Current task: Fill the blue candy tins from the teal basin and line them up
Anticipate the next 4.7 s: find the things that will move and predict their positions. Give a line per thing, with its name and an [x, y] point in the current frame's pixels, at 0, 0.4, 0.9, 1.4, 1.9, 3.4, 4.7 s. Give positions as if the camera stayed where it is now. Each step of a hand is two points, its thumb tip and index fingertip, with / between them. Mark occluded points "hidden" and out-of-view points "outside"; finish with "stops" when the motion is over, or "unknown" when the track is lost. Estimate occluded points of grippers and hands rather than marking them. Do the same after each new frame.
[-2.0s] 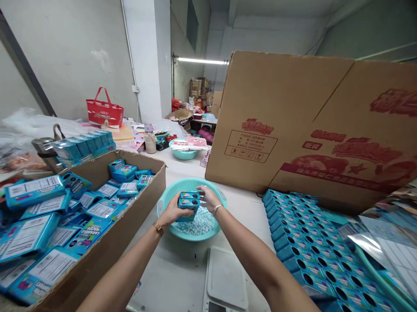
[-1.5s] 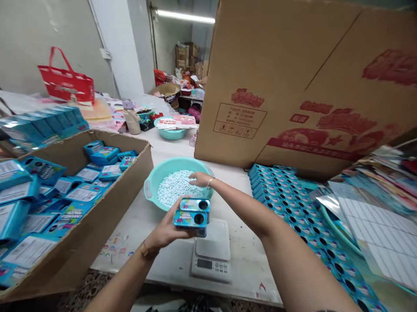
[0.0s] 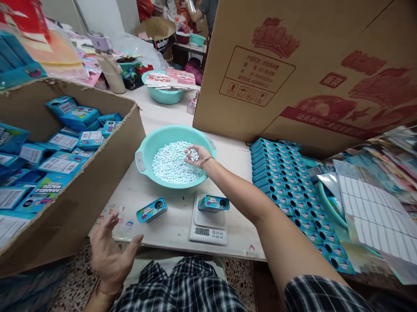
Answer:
blue candy tin: [214, 204] [214, 204] [217, 204] [219, 204] [220, 204] [225, 206] [218, 207]
handful of white candies: [193, 154] [203, 149] [250, 186] [245, 195] [239, 198] [272, 198] [243, 193]
left hand: [141, 230]/[114, 215] [204, 221]/[202, 197] [225, 218]/[222, 186] [226, 218]/[226, 194] [227, 212]/[227, 198] [225, 204]/[223, 205] [214, 206]/[217, 199]
right hand: [193, 145]/[190, 148] [202, 139]/[201, 143] [250, 172]/[249, 179] [251, 180]/[247, 185] [249, 183]/[243, 186] [273, 189]/[271, 193] [245, 181]/[241, 187]

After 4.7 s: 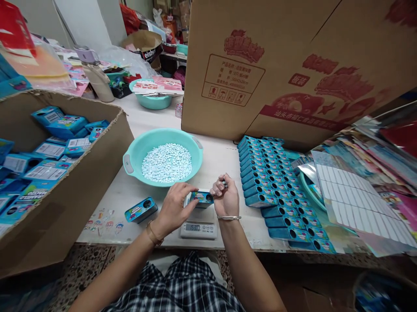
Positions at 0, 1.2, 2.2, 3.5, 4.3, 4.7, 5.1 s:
blue candy tin: [201, 199] [205, 198] [215, 198] [261, 206] stops
blue candy tin: [141, 211] [141, 211] [141, 211] [141, 211] [198, 205] [200, 200] [200, 200]
left hand: [197, 199]/[200, 191] [198, 203]/[202, 188] [208, 204]/[210, 196] [152, 193]/[140, 174] [196, 211]/[199, 201] [175, 213]/[167, 190] [142, 231]/[135, 218]
right hand: [225, 173]/[222, 179] [216, 188]/[212, 193] [276, 219]/[266, 215] [246, 209]/[239, 211] [167, 181]/[170, 172] [170, 147]/[168, 155] [169, 144]/[168, 147]

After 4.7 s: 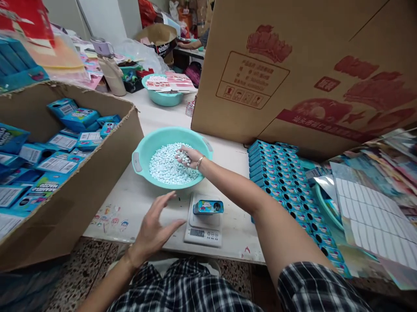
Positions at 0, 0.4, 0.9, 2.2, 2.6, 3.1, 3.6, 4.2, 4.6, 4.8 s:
handful of white candies: [184, 158] [182, 156] [212, 153] [253, 193] [252, 201] hidden hidden [249, 199] [237, 202] [230, 203]
left hand: [182, 219]/[176, 193] [147, 233]/[141, 219] [197, 221]/[194, 196] [212, 217]/[211, 192] [189, 211]/[191, 198] [201, 210]/[204, 201] [200, 209]/[202, 199] [201, 207]/[204, 201] [203, 209]/[205, 205] [204, 208]/[204, 208]
right hand: [179, 147]/[177, 155] [179, 143]/[177, 147] [209, 141]/[210, 146] [256, 182]/[253, 188] [256, 189]/[252, 194] [214, 199]/[214, 203] [215, 201]/[214, 203] [254, 185]/[248, 193] [247, 183]/[239, 190] [244, 185]/[234, 190]

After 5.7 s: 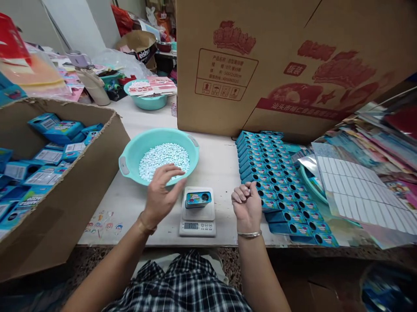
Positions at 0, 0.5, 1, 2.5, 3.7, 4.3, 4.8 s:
blue candy tin: [198, 199] [198, 199] [198, 199] [197, 200] [198, 200] [244, 216] hidden
handful of white candies: [248, 191] [240, 192] [237, 194] [245, 190] hidden hidden hidden
left hand: [185, 181]/[187, 175] [185, 207]/[181, 188] [194, 209]/[188, 185] [188, 209]/[182, 184] [197, 207]/[197, 184] [253, 210]/[244, 203] unknown
right hand: [254, 179]/[249, 186] [245, 183]/[243, 186] [240, 186]/[240, 186] [246, 184]/[248, 180] [219, 187]/[211, 183] [238, 231]/[228, 220] [273, 223]/[265, 226]

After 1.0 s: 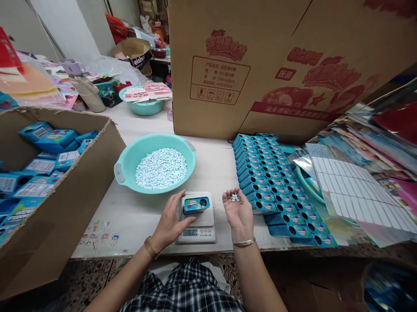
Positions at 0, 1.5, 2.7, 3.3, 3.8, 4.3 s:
blue candy tin: [196, 205] [194, 206] [196, 206] [243, 220] hidden hidden
handful of white candies: [235, 198] [243, 193] hidden hidden hidden hidden
left hand: [192, 216]/[186, 191] [186, 216]/[180, 191] [195, 213]/[194, 190] [251, 214]/[243, 207] unknown
right hand: [238, 190]/[238, 190] [244, 188]/[246, 183] [216, 192]/[208, 188] [237, 236]/[227, 225] [272, 226]/[265, 229] [191, 178]/[192, 178]

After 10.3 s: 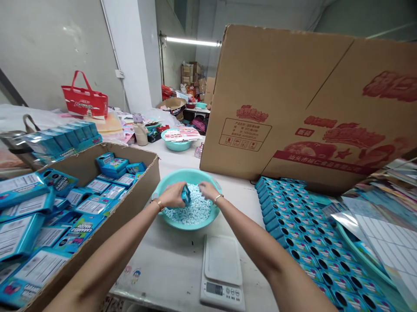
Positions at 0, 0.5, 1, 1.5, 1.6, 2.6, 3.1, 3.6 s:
pair of blue candy tins: [186, 196] [188, 206] [188, 188] [189, 188] [190, 188] [189, 191] [186, 194] [190, 200]
left hand: [184, 206]/[188, 191] [186, 212]/[188, 199] [189, 197]/[187, 181] [193, 197]/[188, 181] [193, 197]/[188, 181] [191, 201]/[188, 184] [192, 201]/[186, 183] [194, 210]/[190, 183]

